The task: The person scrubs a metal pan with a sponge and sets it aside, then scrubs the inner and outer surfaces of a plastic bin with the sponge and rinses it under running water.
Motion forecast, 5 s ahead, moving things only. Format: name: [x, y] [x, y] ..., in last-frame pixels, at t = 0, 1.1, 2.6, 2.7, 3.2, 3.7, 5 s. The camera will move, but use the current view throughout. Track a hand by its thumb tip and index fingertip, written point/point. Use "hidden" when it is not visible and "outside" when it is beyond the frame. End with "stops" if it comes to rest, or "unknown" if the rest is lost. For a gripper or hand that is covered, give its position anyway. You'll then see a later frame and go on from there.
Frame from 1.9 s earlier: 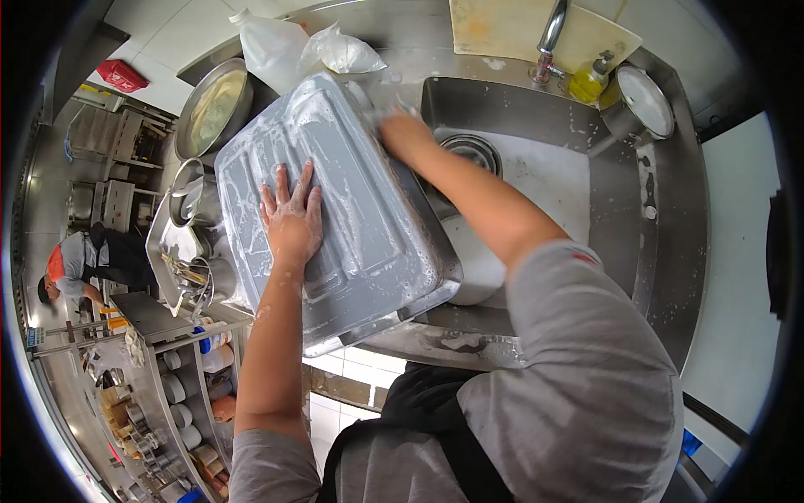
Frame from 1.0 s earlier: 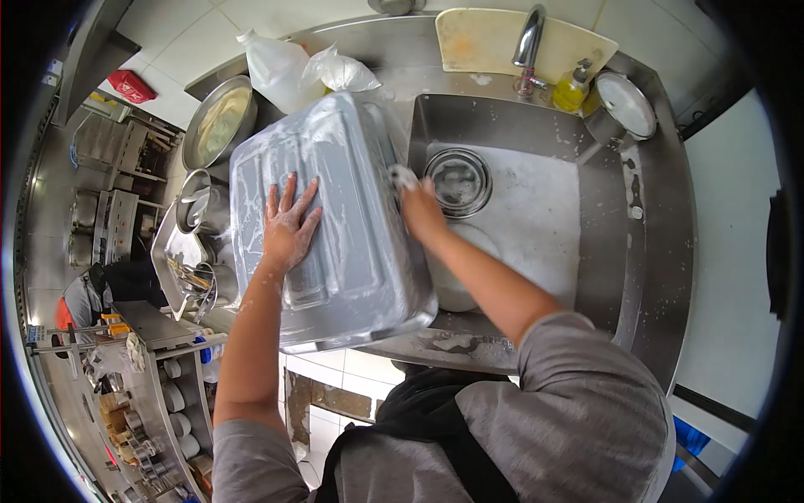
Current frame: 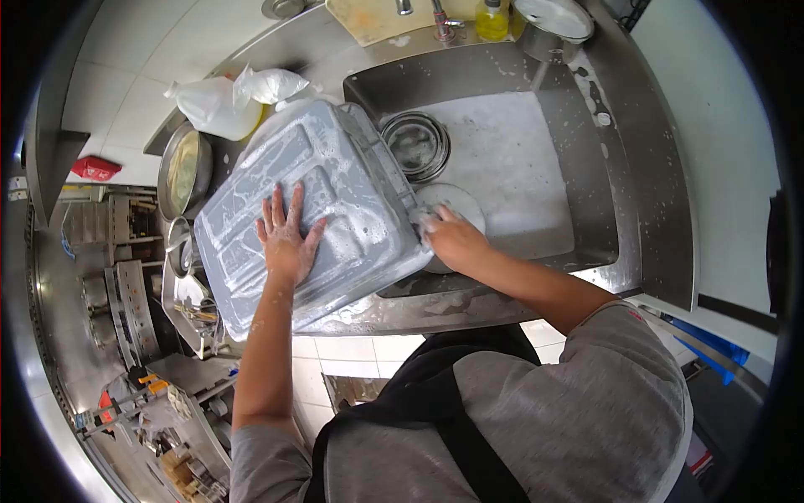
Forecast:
gray plastic bin: [312, 216] [288, 218] [305, 199] [310, 200] [341, 208] [335, 203] [433, 159]
soapy sponge: [427, 224] [355, 101] [540, 13] stops
left hand: [325, 223]/[302, 187] [321, 218]/[298, 184] [398, 197]/[381, 159] [393, 193]/[372, 155] [297, 184]/[260, 169] [294, 217]/[265, 176] [295, 181]/[324, 172]
right hand: [427, 229]/[418, 215] [358, 113]/[357, 112] [359, 60]/[349, 70] [379, 68]/[368, 72] [342, 34]/[343, 50] [343, 90]/[367, 88] [604, 158]/[583, 156]

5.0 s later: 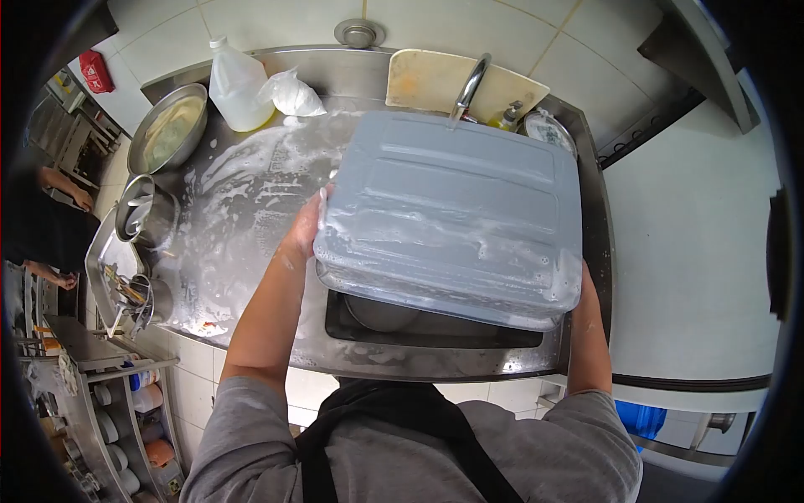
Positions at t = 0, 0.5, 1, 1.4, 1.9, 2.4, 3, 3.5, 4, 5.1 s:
gray plastic bin: [450, 216] [509, 220] [564, 215] [548, 207] [445, 200] [364, 189] [316, 198] [425, 191] [454, 217] [526, 202]
left hand: [328, 186]/[349, 191] [392, 198]/[407, 201] [434, 148]/[439, 150] [443, 188]/[451, 197] [334, 178]/[340, 173] [251, 180]/[254, 174] [196, 210]/[206, 204] [316, 186]/[314, 178] [356, 186]/[359, 181] [405, 140]/[425, 150]
right hand: [565, 249]/[549, 245] [617, 231]/[607, 233] [671, 235]/[662, 234] [655, 254]/[642, 252] [550, 257]/[534, 249] [466, 209]/[447, 208] [427, 188]/[417, 188] [520, 207]/[509, 205] [568, 230]/[560, 225] [633, 218]/[624, 214]

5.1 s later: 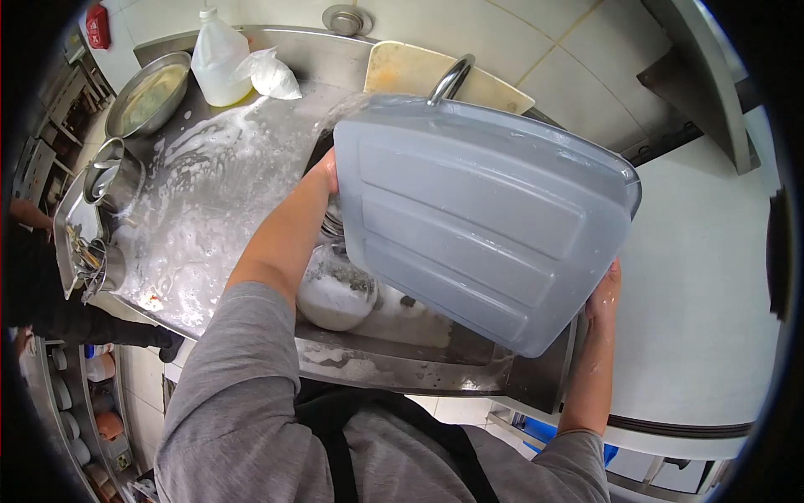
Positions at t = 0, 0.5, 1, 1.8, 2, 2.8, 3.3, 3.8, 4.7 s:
gray plastic bin: [484, 216] [493, 233] [503, 242] [493, 256] [459, 260] [330, 182] [295, 186] [256, 251] [263, 246]
left hand: [365, 135]/[385, 148] [368, 130]/[375, 138] [353, 121]/[377, 139] [363, 160]/[336, 159] [319, 167]/[292, 156] [187, 223]/[173, 202] [200, 287]/[181, 275] [209, 289]/[188, 260] [205, 280]/[185, 253]
right hand: [602, 250]/[593, 245] [615, 274]/[607, 266] [635, 316]/[643, 300] [616, 305]/[626, 304] [574, 313]/[590, 294] [441, 208]/[446, 203] [411, 144]/[429, 136] [339, 162]/[344, 146] [365, 163]/[373, 145]

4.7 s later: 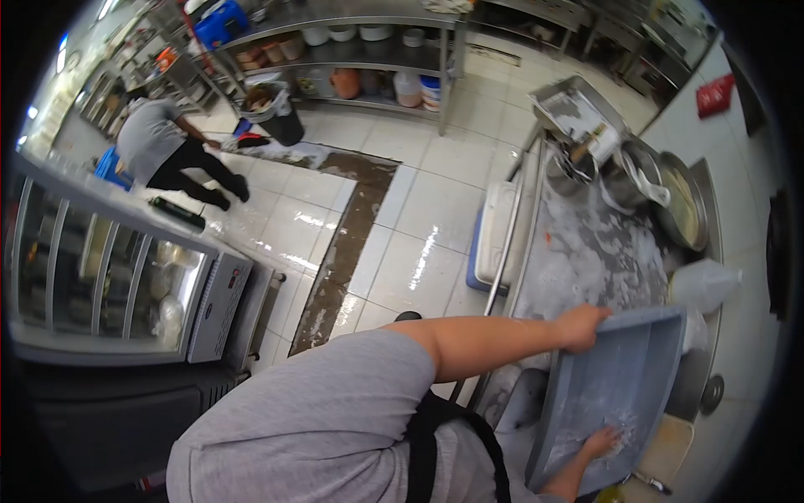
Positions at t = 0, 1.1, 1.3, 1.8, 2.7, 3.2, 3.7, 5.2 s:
gray plastic bin: [609, 396] [608, 397] [594, 399] [587, 413] outside outside outside [678, 387]
left hand: [588, 333]/[606, 309] [587, 309]/[603, 291] [588, 312]/[604, 294] [636, 330]/[647, 305] [555, 432]/[551, 417] [605, 483]/[595, 472] [594, 461]/[599, 455] [653, 418]/[677, 409]
right hand: [611, 419]/[622, 422] [637, 458]/[646, 460] [597, 475]/[609, 485] [574, 484]/[573, 484] unknown

